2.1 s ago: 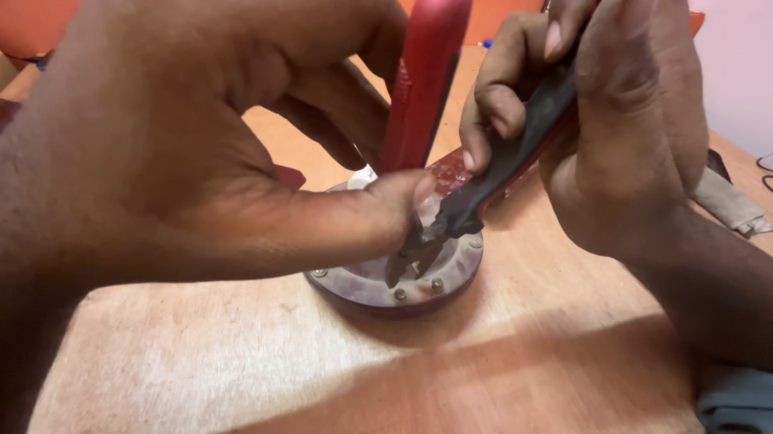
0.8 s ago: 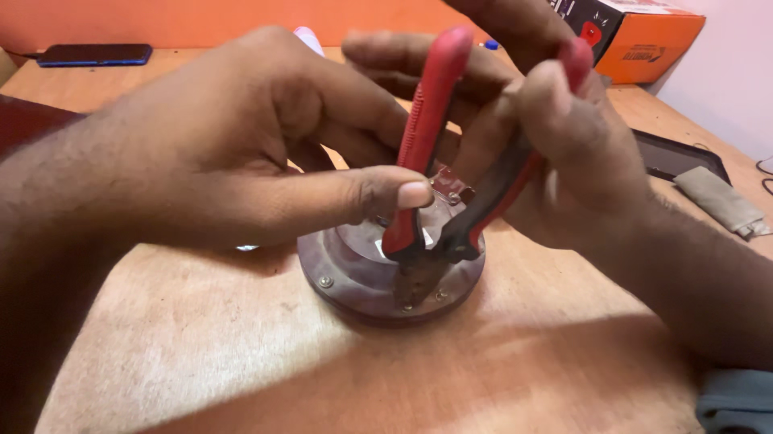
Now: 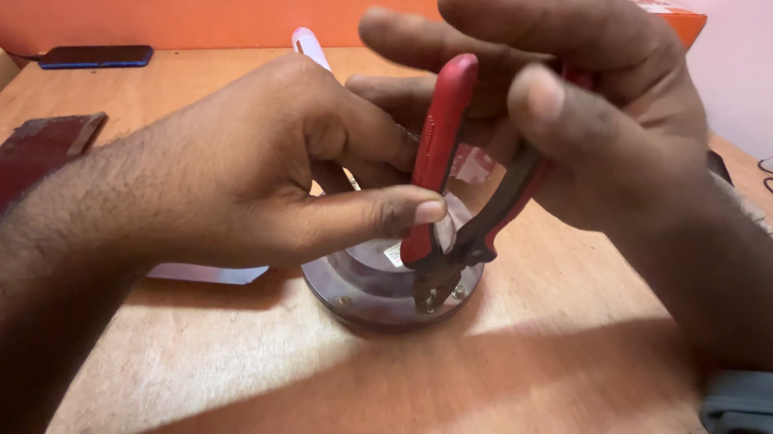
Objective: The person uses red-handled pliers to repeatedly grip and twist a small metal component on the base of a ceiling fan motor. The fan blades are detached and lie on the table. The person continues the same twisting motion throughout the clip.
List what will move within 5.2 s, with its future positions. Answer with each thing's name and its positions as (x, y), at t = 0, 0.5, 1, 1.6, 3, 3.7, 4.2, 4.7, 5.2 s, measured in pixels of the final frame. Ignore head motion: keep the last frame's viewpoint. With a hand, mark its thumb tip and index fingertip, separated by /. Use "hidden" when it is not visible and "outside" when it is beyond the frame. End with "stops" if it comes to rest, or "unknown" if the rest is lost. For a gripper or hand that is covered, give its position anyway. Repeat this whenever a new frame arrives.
red and black pliers: (469, 199) (476, 194) (493, 185) (498, 180) (548, 160) (549, 180) (507, 190) (493, 171) (504, 176)
maroon ceiling fan motor with attached blades: (393, 263) (393, 263) (393, 263) (393, 263) (389, 251) (383, 255) (377, 253) (384, 250) (392, 246)
left hand: (426, 225)/(430, 220) (432, 238)/(426, 239) (458, 228)/(442, 237) (468, 235)/(442, 251) (502, 271)/(531, 246) (497, 353)/(499, 269) (480, 326)/(489, 250) (478, 302)/(484, 226) (405, 349)/(449, 174)
right hand: (539, 76)/(471, 26) (595, 24)/(513, 77) outside/(473, 8) (630, 42)/(485, 62) (712, 117)/(605, 142) outside/(623, 149) (607, 134)/(489, 130) (425, 213)/(478, 50) (447, 187)/(491, 59)

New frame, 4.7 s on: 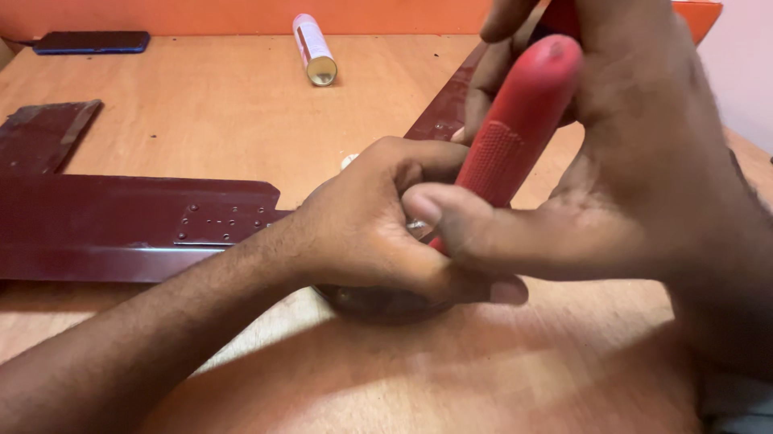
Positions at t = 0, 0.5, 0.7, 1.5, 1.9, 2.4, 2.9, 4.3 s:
red and black pliers: (501, 163) (512, 168) (510, 172) (506, 164) (501, 154) (475, 168) (478, 175) (468, 164)
maroon ceiling fan motor with attached blades: (384, 245) (392, 239) (391, 237) (385, 243) (405, 226) (397, 235) (388, 240) (388, 240)
left hand: (482, 300)/(489, 219) (405, 343)/(452, 164) (394, 331)/(430, 191) (370, 319)/(400, 228) (343, 317)/(389, 243) (379, 331)/(428, 239) (424, 165)/(446, 45) (415, 138)/(423, 51)
right hand: (427, 206)/(488, 29) (451, 179)/(502, 40) (451, 182)/(489, 46) (506, 177)/outside (555, 167)/outside (510, 124)/outside (500, 138)/outside (529, 96)/outside

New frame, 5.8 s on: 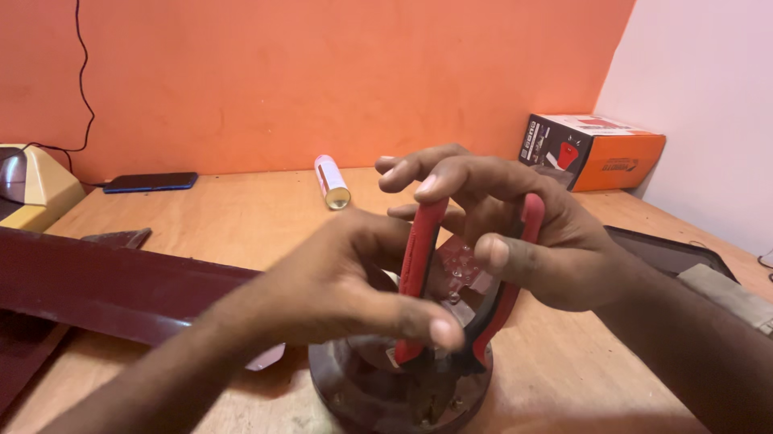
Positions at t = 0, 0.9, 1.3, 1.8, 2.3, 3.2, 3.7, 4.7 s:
red and black pliers: (453, 313) (460, 318) (486, 321) (498, 323) (497, 311) (391, 375) (410, 354) (432, 328)
maroon ceiling fan motor with attached blades: (399, 362) (402, 365) (393, 345) (386, 350) (394, 345) (405, 385) (379, 364) (382, 360)
left hand: (443, 338)/(463, 288) (519, 380)/(522, 351) (526, 396)/(558, 307) (496, 414)/(530, 325) (447, 339)/(431, 250) outside/(470, 350) (467, 421)/(475, 308) (462, 416)/(453, 301)
right hand: (490, 249)/(433, 198) (513, 322)/(421, 253) (509, 288)/(473, 301) (559, 269)/(529, 313) (563, 238)/(521, 290) (508, 274)/(477, 354) (502, 310)/(480, 348) (380, 363)/(382, 306)

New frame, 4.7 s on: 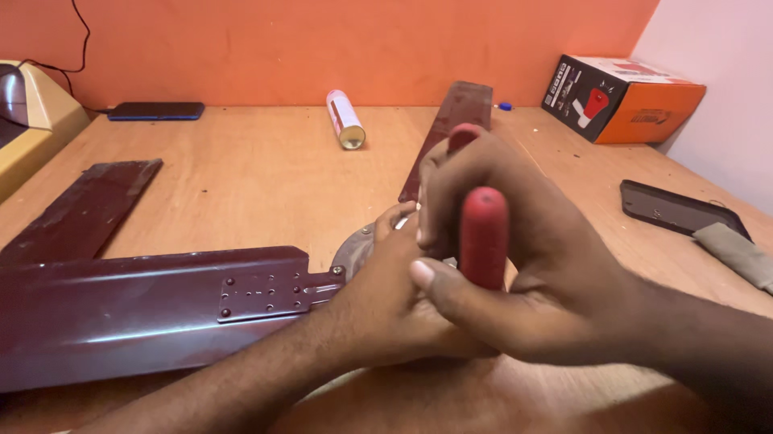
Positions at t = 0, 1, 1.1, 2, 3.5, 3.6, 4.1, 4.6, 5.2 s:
red and black pliers: (481, 247) (509, 221) (509, 219) (518, 222) (514, 225) (514, 226) (533, 253) (556, 248) (532, 245)
left hand: (492, 337)/(485, 229) (469, 344)/(467, 228) (465, 348)/(469, 227) (449, 366)/(467, 235) (443, 372)/(460, 218) (436, 373)/(457, 225) (437, 379)/(479, 258) (461, 375)/(507, 298) (482, 366)/(493, 262)
right hand: (421, 281)/(429, 222) (542, 258)/(481, 176) (551, 244)/(468, 161) (563, 241)/(544, 140) (564, 237)/(511, 41) (569, 241)/(475, 73) (557, 211)/(507, 175) (682, 269)/(581, 254) (653, 277)/(511, 230)

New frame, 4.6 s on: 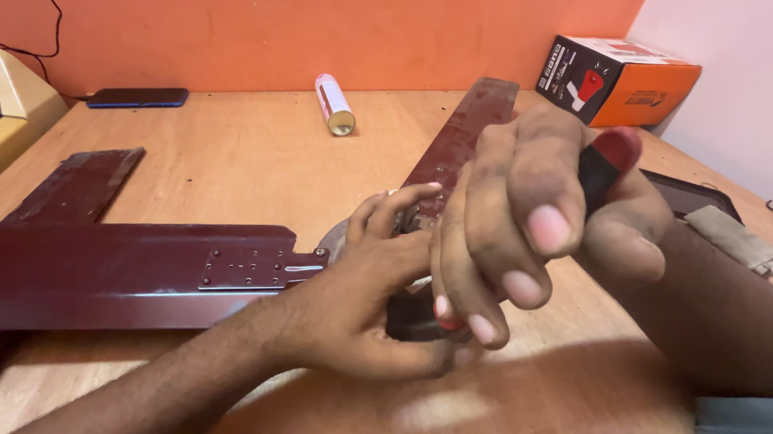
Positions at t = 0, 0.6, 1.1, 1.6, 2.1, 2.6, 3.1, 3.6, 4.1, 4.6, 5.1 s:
red and black pliers: (531, 235) (508, 232) (472, 230) (469, 212) (469, 234) (470, 232) (460, 234) (455, 228) (461, 229) stops
left hand: (444, 365)/(490, 287) (466, 355)/(477, 251) (450, 343)/(445, 242) (465, 325)/(451, 219) (469, 374)/(465, 205) (421, 257)/(436, 237) (414, 251)/(432, 199) (405, 254)/(436, 207) (421, 262)/(445, 226) (419, 254)/(442, 231) (422, 261)/(444, 227)
right hand: (660, 254)/(555, 241) (631, 264)/(486, 217) (479, 239)/(449, 100) (433, 245)/(445, 115) (497, 216)/(412, 95) (505, 213)/(497, 88) (528, 219)/(480, 182) (507, 199)/(490, 174) (515, 200)/(495, 164) (524, 204)/(508, 141) (497, 141)/(424, 100)

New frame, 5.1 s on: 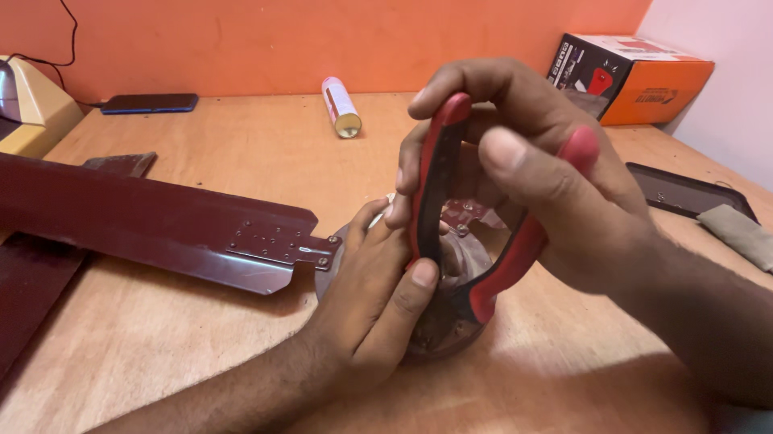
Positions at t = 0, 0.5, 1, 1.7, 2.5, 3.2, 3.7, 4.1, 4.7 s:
red and black pliers: (465, 241) (475, 242) (471, 241) (473, 243) (481, 234) (487, 257) (490, 255) (493, 255) (493, 235)
left hand: (426, 267)/(449, 232) (408, 258)/(457, 240) (430, 304)/(481, 293) (452, 308)/(483, 286) (460, 321)/(481, 291) (459, 354)/(477, 249) (457, 365)/(482, 260) (459, 362)/(482, 263) (463, 352)/(475, 276)
right hand: (501, 148)/(427, 107) (507, 132)/(466, 136) (523, 171)/(471, 163) (520, 155)/(464, 150) (447, 188)/(460, 117) (497, 242)/(486, 147) (495, 239)/(489, 159) (499, 241)/(492, 160) (445, 272)/(490, 99)

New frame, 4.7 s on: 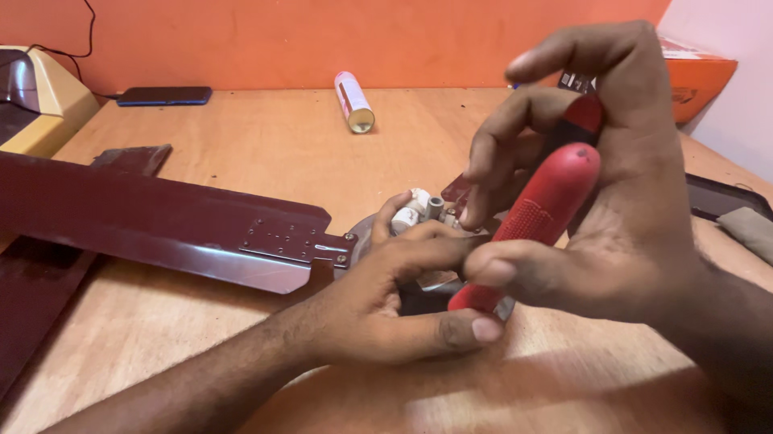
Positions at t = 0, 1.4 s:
red and black pliers: (525, 223) (473, 209)
left hand: (488, 344)/(499, 267) (429, 250)/(469, 207)
right hand: (479, 258)/(534, 76) (508, 177)/(484, 121)

